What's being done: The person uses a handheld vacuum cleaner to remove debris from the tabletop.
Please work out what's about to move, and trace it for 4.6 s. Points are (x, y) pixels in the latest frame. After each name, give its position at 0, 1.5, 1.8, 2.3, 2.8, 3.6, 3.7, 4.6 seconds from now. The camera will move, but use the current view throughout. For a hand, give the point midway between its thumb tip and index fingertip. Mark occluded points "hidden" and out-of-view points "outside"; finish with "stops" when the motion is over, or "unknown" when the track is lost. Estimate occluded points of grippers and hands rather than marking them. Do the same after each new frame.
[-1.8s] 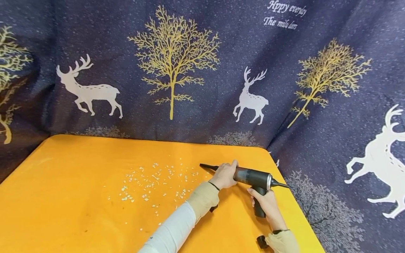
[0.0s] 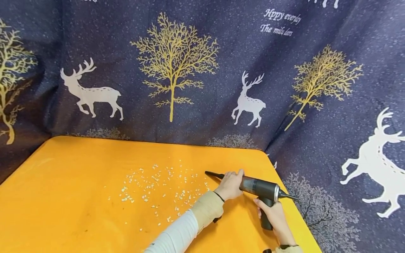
black handheld vacuum cleaner: (256, 187) (276, 220) (276, 218) (276, 217) (284, 221) (285, 221) (284, 220) (271, 207)
left hand: (244, 186) (259, 219) (259, 217) (259, 216) (266, 219) (268, 218) (267, 217) (255, 207)
right hand: (256, 201) (277, 237) (277, 237) (277, 234) (283, 238) (283, 237) (282, 235) (272, 222)

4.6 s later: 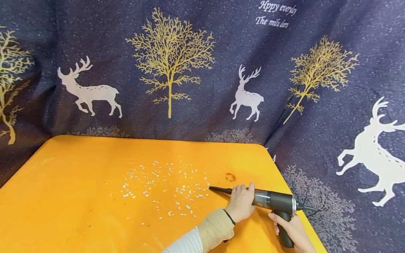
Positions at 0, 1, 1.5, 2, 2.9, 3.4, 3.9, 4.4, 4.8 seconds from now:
black handheld vacuum cleaner: (270, 200) (262, 192) (260, 189) (259, 186) (257, 186) (256, 191) (256, 195) (264, 199) (265, 197)
left hand: (253, 200) (247, 193) (245, 190) (244, 186) (243, 186) (241, 194) (240, 196) (246, 200) (250, 199)
right hand: (270, 214) (264, 205) (261, 202) (259, 198) (258, 199) (258, 206) (258, 210) (264, 214) (268, 214)

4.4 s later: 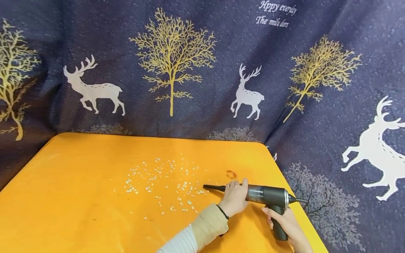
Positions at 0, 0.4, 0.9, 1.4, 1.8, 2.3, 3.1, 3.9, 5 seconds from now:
black handheld vacuum cleaner: (263, 195) (264, 193) (268, 194) (266, 195) (269, 198) (268, 196) (269, 194) (266, 189) (276, 197)
left hand: (247, 196) (250, 195) (253, 195) (251, 197) (254, 200) (254, 198) (254, 194) (252, 190) (262, 195)
right hand: (264, 209) (268, 210) (272, 211) (270, 212) (272, 214) (272, 213) (271, 209) (267, 204) (276, 212)

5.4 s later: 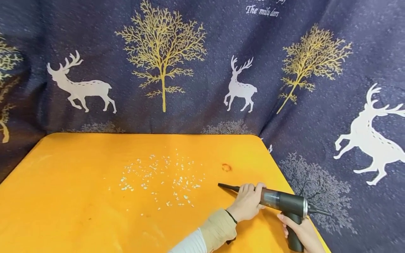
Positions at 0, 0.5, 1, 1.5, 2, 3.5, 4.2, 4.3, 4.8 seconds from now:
black handheld vacuum cleaner: (280, 200) (283, 204) (275, 198) (259, 189) (255, 188) (256, 191) stops
left hand: (265, 197) (268, 200) (261, 196) (247, 188) (243, 187) (243, 191) (239, 189) (240, 191) (240, 193)
right hand: (278, 215) (282, 219) (274, 213) (260, 203) (257, 201) (258, 207) stops

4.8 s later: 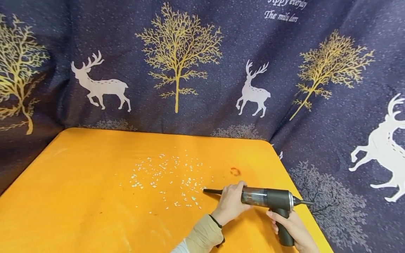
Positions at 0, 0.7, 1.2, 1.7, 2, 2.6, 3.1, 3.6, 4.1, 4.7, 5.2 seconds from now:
black handheld vacuum cleaner: (266, 197) (267, 198) (266, 196) (265, 195) (266, 198) (266, 204) (264, 203) (263, 202) (258, 198) (254, 195) (258, 200)
left hand: (250, 198) (251, 199) (249, 195) (248, 197) (249, 200) (249, 210) (247, 209) (246, 207) (241, 203) (238, 199) (241, 203)
right hand: (268, 214) (269, 214) (267, 212) (265, 212) (268, 214) (271, 219) (268, 220) (267, 218) (262, 214) (258, 211) (261, 216)

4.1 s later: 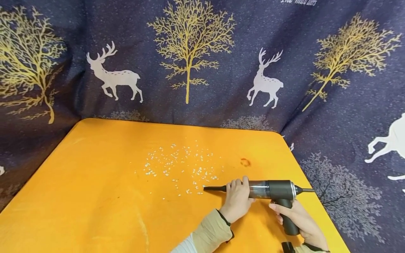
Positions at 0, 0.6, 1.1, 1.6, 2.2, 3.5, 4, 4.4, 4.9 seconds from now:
black handheld vacuum cleaner: (269, 189) (265, 186) (269, 190) (265, 187) (267, 186) (259, 176) (256, 173) (255, 171) (254, 170)
left hand: (252, 193) (249, 190) (252, 193) (249, 191) (250, 186) (244, 175) (242, 173) stops
right hand: (272, 204) (268, 201) (271, 206) (268, 204) (268, 201) (261, 190) (257, 187) (255, 186) (255, 184)

